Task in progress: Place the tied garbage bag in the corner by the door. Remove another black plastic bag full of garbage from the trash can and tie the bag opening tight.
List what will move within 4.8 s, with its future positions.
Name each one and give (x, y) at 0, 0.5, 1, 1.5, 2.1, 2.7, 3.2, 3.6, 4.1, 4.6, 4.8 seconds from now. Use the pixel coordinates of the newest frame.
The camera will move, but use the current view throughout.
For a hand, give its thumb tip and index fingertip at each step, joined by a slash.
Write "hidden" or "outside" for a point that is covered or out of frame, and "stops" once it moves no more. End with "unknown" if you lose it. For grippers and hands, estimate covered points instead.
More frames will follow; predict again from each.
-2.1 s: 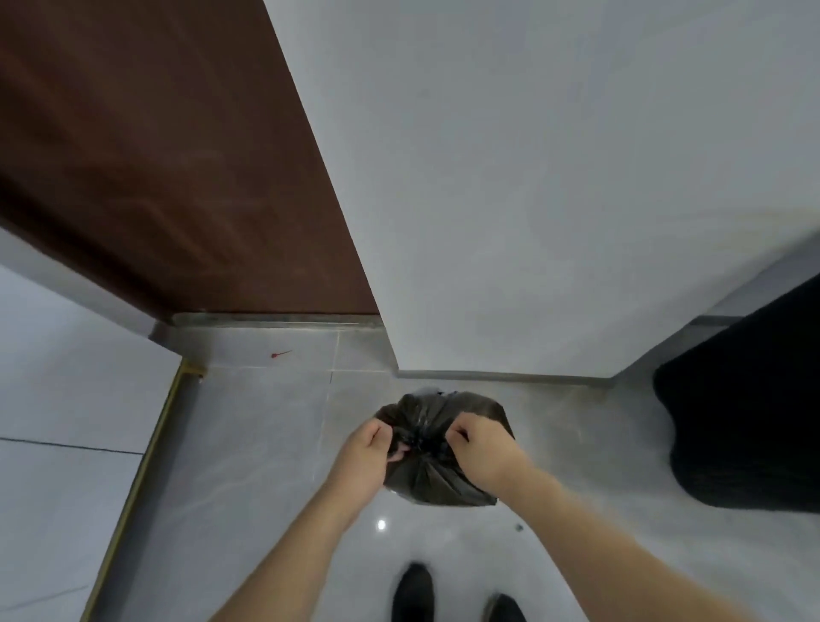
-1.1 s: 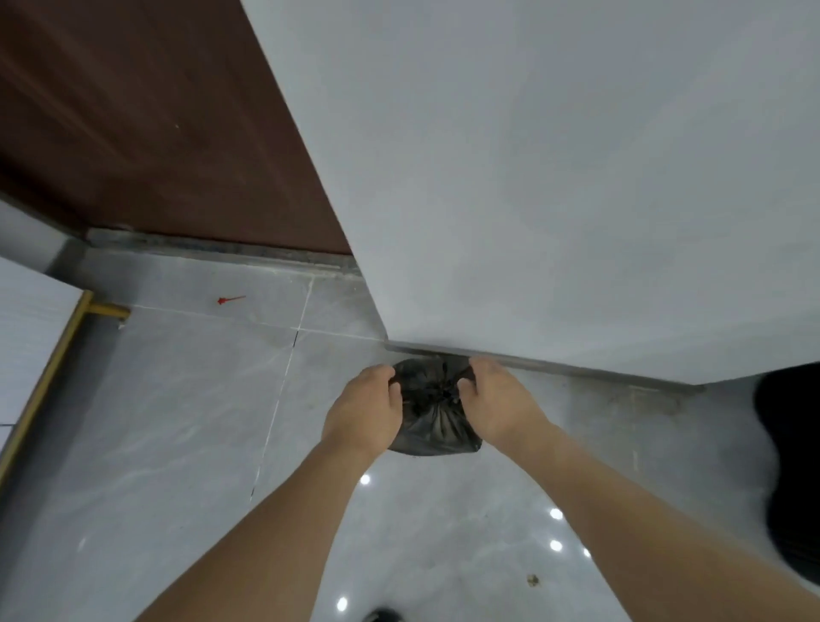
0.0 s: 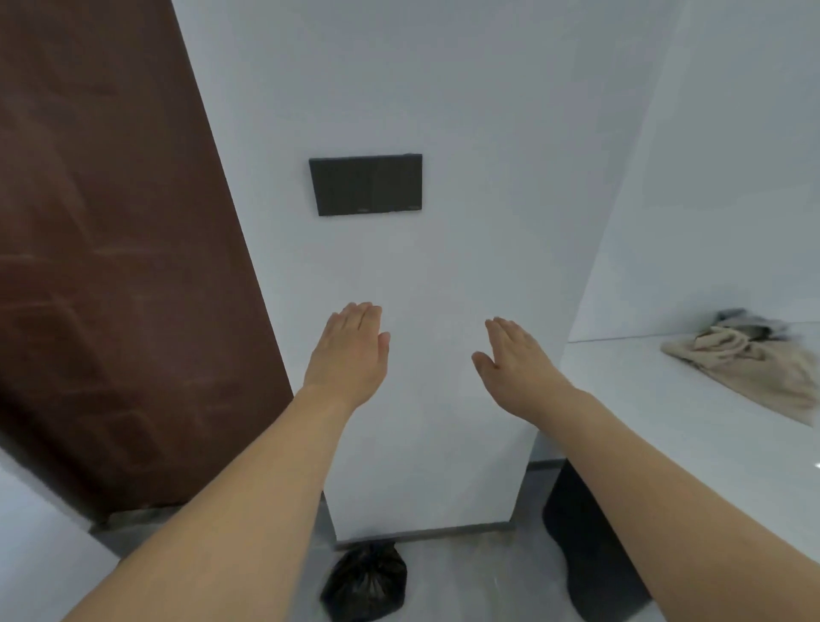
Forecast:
left hand: (383, 332)/(375, 305) (595, 393)/(590, 358) outside outside outside outside outside outside outside outside outside
right hand: (478, 350)/(491, 318) (751, 479)/(769, 452) outside outside outside outside outside outside outside outside outside

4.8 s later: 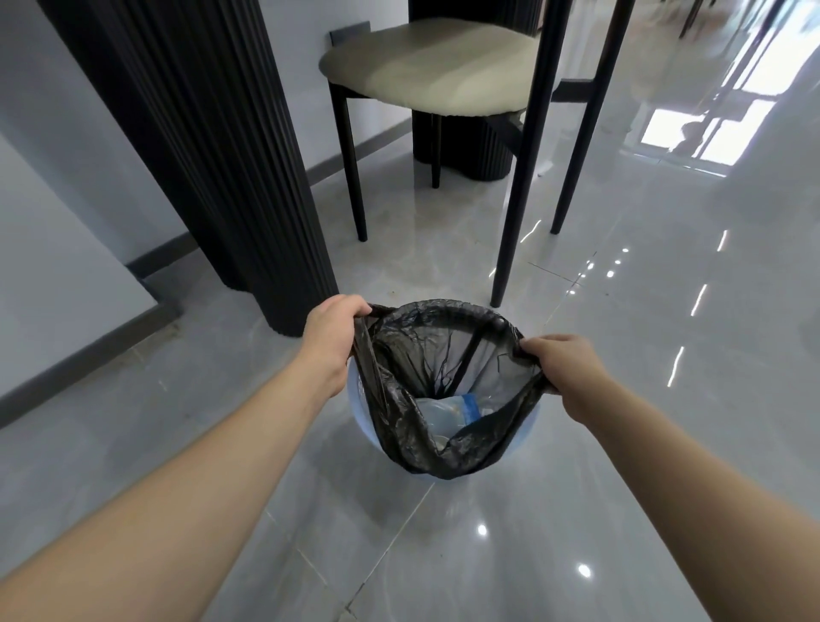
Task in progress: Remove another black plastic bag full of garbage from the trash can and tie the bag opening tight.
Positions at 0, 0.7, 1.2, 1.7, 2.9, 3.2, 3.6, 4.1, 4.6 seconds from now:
black plastic garbage bag: (445, 387) (444, 396) (450, 393) (458, 383) (459, 400) (455, 395) (436, 284) (201, 317) (196, 423)
left hand: (368, 313)/(362, 312) (368, 315)/(364, 312) (369, 304)/(379, 297) (409, 319)/(407, 322) (407, 415)/(391, 335) (361, 371)/(354, 364) (332, 237)/(349, 251) (134, 276)/(138, 299) (123, 398)/(116, 421)
right hand: (521, 345)/(515, 350) (525, 340)/(521, 326) (541, 319)/(536, 311) (564, 263)/(551, 258) (569, 328)/(566, 334) (560, 349)/(563, 359) (499, 152)/(498, 166) (294, 180)/(301, 206) (352, 280)/(353, 292)

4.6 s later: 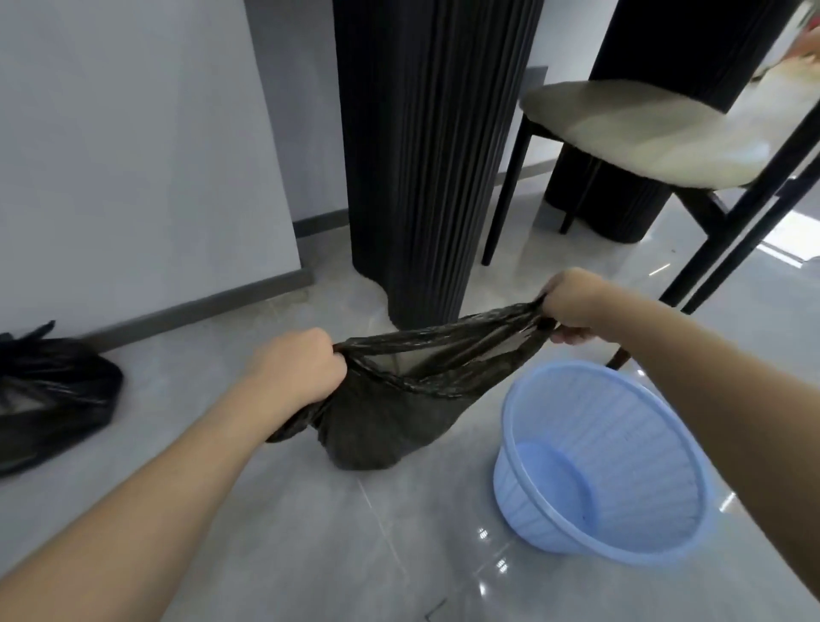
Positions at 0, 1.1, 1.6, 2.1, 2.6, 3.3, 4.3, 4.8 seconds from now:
black plastic garbage bag: (400, 398) (409, 425) (410, 490) (393, 481) (417, 500) (432, 490) (425, 577) (437, 573)
left hand: (327, 351)/(317, 370) (359, 390)/(363, 399) (400, 540)/(350, 514) (316, 463)/(306, 469) (368, 504)/(358, 520) (405, 517)/(387, 520) (391, 440)/(391, 449) (400, 448)/(408, 461)
right hand: (550, 310)/(542, 321) (470, 344)/(488, 349) (495, 428)/(534, 447) (454, 403)/(486, 413) (484, 382)/(477, 386) (460, 407)/(470, 389) (400, 539)/(427, 552) (435, 511)/(453, 514)

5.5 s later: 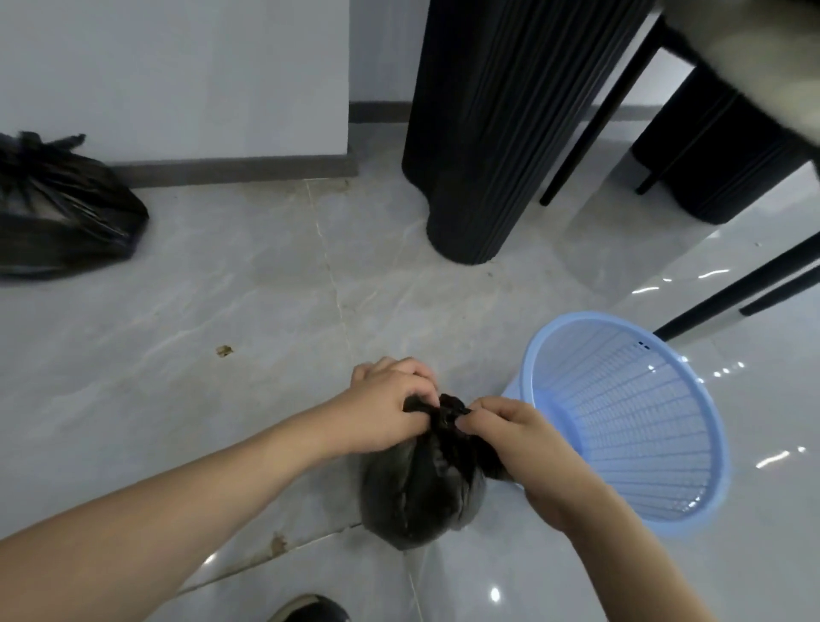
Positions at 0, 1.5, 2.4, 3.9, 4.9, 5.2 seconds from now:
black plastic garbage bag: (425, 477) (406, 445) (409, 452) (415, 445) (414, 464) (414, 490)
left hand: (432, 417)/(441, 409) (329, 354)/(348, 365) (390, 344)/(383, 351) (363, 422)/(345, 432) (397, 381)/(397, 396) (402, 383)/(406, 392)
right hand: (456, 422)/(472, 438) (466, 448)/(485, 469) (433, 439)/(439, 470) (418, 421)/(403, 422) (442, 436)/(439, 428) (441, 453)/(438, 442)

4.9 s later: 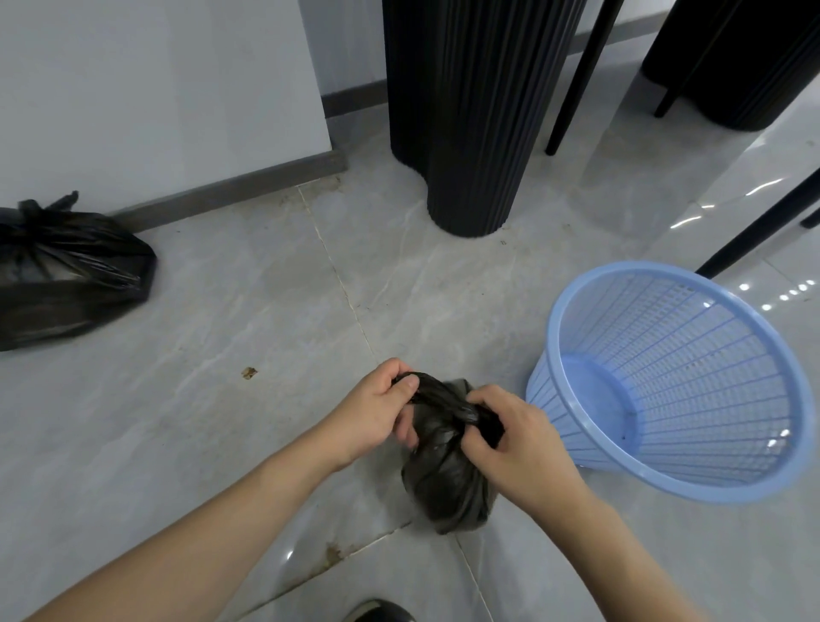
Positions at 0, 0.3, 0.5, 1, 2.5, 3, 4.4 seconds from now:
black plastic garbage bag: (446, 462) (451, 488) (457, 479) (453, 460) (449, 448) (442, 442) (405, 422)
left hand: (414, 377)/(418, 392) (420, 378)/(425, 387) (430, 377)/(432, 386) (438, 381)/(440, 396) (428, 410)/(432, 415) (412, 400)/(421, 399) (377, 380)/(362, 396)
right hand: (470, 427)/(465, 420) (473, 445)/(468, 433) (485, 434)/(480, 430) (482, 424)/(472, 409) (479, 414)/(488, 428) (493, 429)/(471, 422) (422, 365)/(420, 362)

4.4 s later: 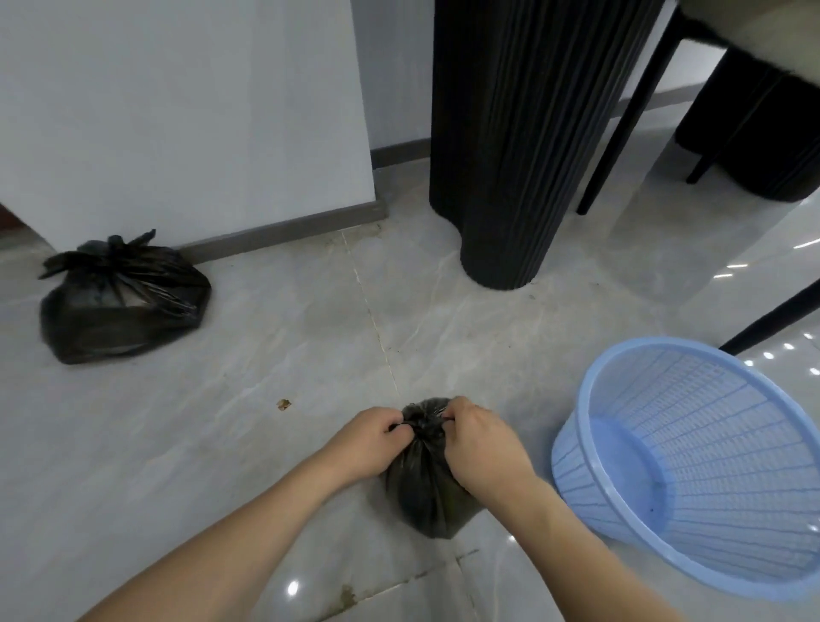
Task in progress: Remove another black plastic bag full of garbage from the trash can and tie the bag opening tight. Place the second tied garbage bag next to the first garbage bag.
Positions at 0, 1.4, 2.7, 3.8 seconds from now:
black plastic garbage bag: (429, 472) outside (232, 261) (232, 261)
left hand: (406, 429)/(391, 444) outside outside unknown
right hand: (450, 420)/(448, 415) outside outside unknown

